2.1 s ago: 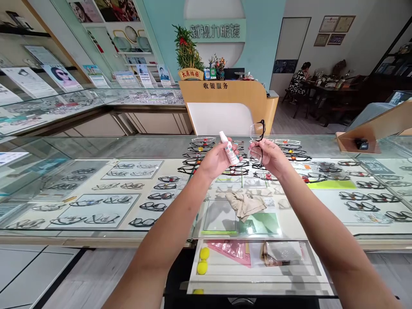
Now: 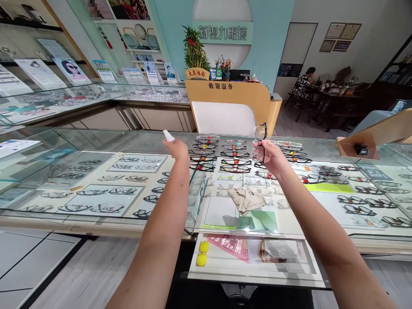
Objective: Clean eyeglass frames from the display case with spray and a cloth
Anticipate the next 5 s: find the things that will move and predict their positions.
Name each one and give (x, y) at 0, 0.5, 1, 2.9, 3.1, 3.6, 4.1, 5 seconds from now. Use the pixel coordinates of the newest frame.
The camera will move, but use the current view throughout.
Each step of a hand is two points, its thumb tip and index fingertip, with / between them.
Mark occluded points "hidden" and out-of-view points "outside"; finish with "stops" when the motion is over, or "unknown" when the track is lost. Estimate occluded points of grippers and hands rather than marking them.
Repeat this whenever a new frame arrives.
small white spray bottle: (169, 137) (169, 144) (169, 149) (175, 149) stops
black-rimmed eyeglasses: (261, 143) (274, 136) (278, 135) (265, 147) (266, 147) (263, 145) (260, 145) (258, 147)
beige cleaning cloth: (246, 198) (246, 198) (246, 198) (240, 157) (243, 158) (250, 167) (250, 173) (251, 168)
right hand: (261, 141)/(261, 144) (274, 134)/(272, 137) (279, 131)/(276, 135) (264, 144)/(264, 150) (263, 144)/(264, 151) (264, 144)/(263, 151) (261, 147)/(261, 153) (259, 147)/(259, 154)

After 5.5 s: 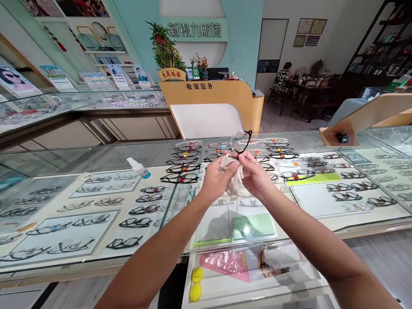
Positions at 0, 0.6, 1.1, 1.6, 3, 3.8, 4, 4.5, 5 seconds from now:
black-rimmed eyeglasses: (240, 152) (245, 149) (235, 162) (234, 163) (235, 163) (242, 156) (243, 154) (235, 157) (230, 162)
beige cleaning cloth: (233, 175) (231, 169) (222, 167) (221, 169) (224, 166) (215, 162) (217, 162) (222, 164) (215, 159)
left hand: (242, 163)/(239, 160) (224, 152)/(231, 163) (219, 149)/(222, 160) (235, 163)/(226, 160) (225, 153)/(223, 162) (210, 142)/(217, 146) (212, 141)/(220, 143) (210, 144)/(225, 138) (203, 140)/(217, 136)
right hand: (238, 155)/(240, 161) (245, 150)/(246, 156) (235, 165)/(238, 168) (233, 166)/(237, 171) (235, 165)/(237, 171) (245, 154)/(245, 160) (247, 152)/(245, 156) (230, 165)/(231, 168) (221, 178)/(223, 179)

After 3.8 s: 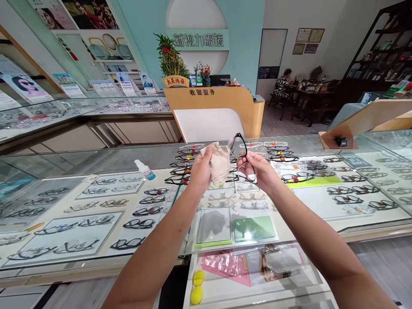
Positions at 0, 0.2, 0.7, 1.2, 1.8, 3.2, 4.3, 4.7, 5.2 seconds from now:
black-rimmed eyeglasses: (243, 157) (244, 156) (237, 159) (231, 163) (239, 151) (218, 76) (225, 80) (227, 88) (222, 91)
beige cleaning cloth: (218, 163) (220, 164) (225, 165) (218, 161) (217, 164) (150, 97) (160, 103) (166, 108) (172, 106)
left hand: (214, 144)/(220, 149) (215, 144)/(223, 146) (213, 146)/(227, 141) (207, 143)/(220, 139) (234, 161)/(223, 146) (210, 94)/(158, 66) (203, 94)/(178, 71) (211, 101)/(184, 83) (215, 100)/(185, 79)
right hand: (246, 156)/(246, 161) (248, 154)/(246, 158) (232, 166)/(233, 170) (223, 179)/(225, 180) (245, 154)/(245, 161) (249, 105)/(272, 69) (255, 103)/(267, 84) (257, 106)/(266, 98) (249, 109)/(258, 109)

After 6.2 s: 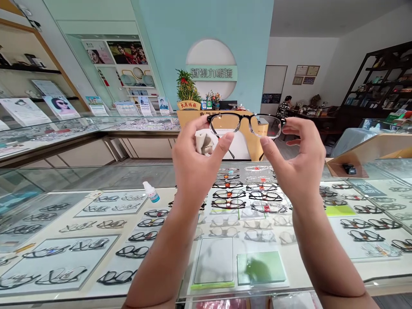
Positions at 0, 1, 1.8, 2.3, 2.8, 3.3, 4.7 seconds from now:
black-rimmed eyeglasses: (245, 124) (241, 122) (246, 127) (251, 129) (253, 130) (250, 130) (252, 127)
beige cleaning cloth: (204, 143) (202, 147) (205, 146) (207, 147) (209, 147) (202, 148) (233, 176)
left hand: (233, 135)/(212, 118) (235, 136)/(196, 108) (240, 138)/(202, 101) (240, 142)/(205, 108) (246, 143)/(218, 112) (243, 139)/(210, 118) (242, 128)/(252, 147)
right hand: (264, 139)/(277, 123) (265, 143)/(277, 112) (299, 127)/(286, 114) (303, 123)/(289, 117) (303, 122)/(290, 122) (294, 122)/(285, 132) (253, 149)/(251, 146)

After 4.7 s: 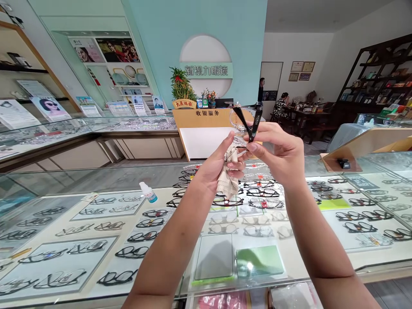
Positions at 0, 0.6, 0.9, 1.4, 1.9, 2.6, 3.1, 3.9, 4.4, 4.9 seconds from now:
black-rimmed eyeglasses: (245, 124) (253, 128) (249, 155) (257, 162) hidden hidden hidden hidden hidden hidden
beige cleaning cloth: (229, 173) (215, 148) (207, 158) (210, 167) (210, 169) (214, 171) (223, 165) (220, 206) (225, 193) (222, 196)
clear-framed eyeglasses: (254, 165) (254, 165) (254, 165) (254, 165) (254, 165) (248, 157) (249, 182) (231, 190) (246, 195) (251, 203)
left hand: (236, 126)/(247, 144) (237, 141)/(226, 145) (228, 159)/(215, 164) (221, 175)/(211, 177) (209, 180)/(204, 181) (212, 180)/(209, 185) (231, 162)/(228, 172) (235, 181)/(231, 187) (242, 189)/(235, 191) unknown
right hand: (247, 146)/(245, 143) (252, 138)/(254, 138) (255, 158)/(254, 160) (262, 171)/(256, 170) (259, 171)/(256, 169) (258, 162)/(252, 160) (250, 175)/(241, 165) (241, 189)/(228, 180) (242, 183)/(242, 185) (247, 183)/(247, 183)

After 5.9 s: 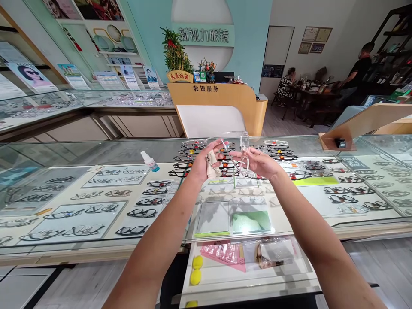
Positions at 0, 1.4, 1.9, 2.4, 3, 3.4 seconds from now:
small white spray bottle: (150, 162) (150, 162) hidden hidden (201, 142) (217, 150)
beige cleaning cloth: (212, 165) (220, 175) stops
clear-framed eyeglasses: (244, 153) (262, 137) (263, 136) (264, 138) (261, 139) (254, 143)
left hand: (216, 144)/(224, 141) (218, 153)/(208, 144) unknown
right hand: (246, 153)/(247, 156) (264, 137)/(263, 139) (264, 136)/(264, 138) (265, 139)/(264, 140) (258, 142)/(259, 143) (251, 144)/(252, 148)

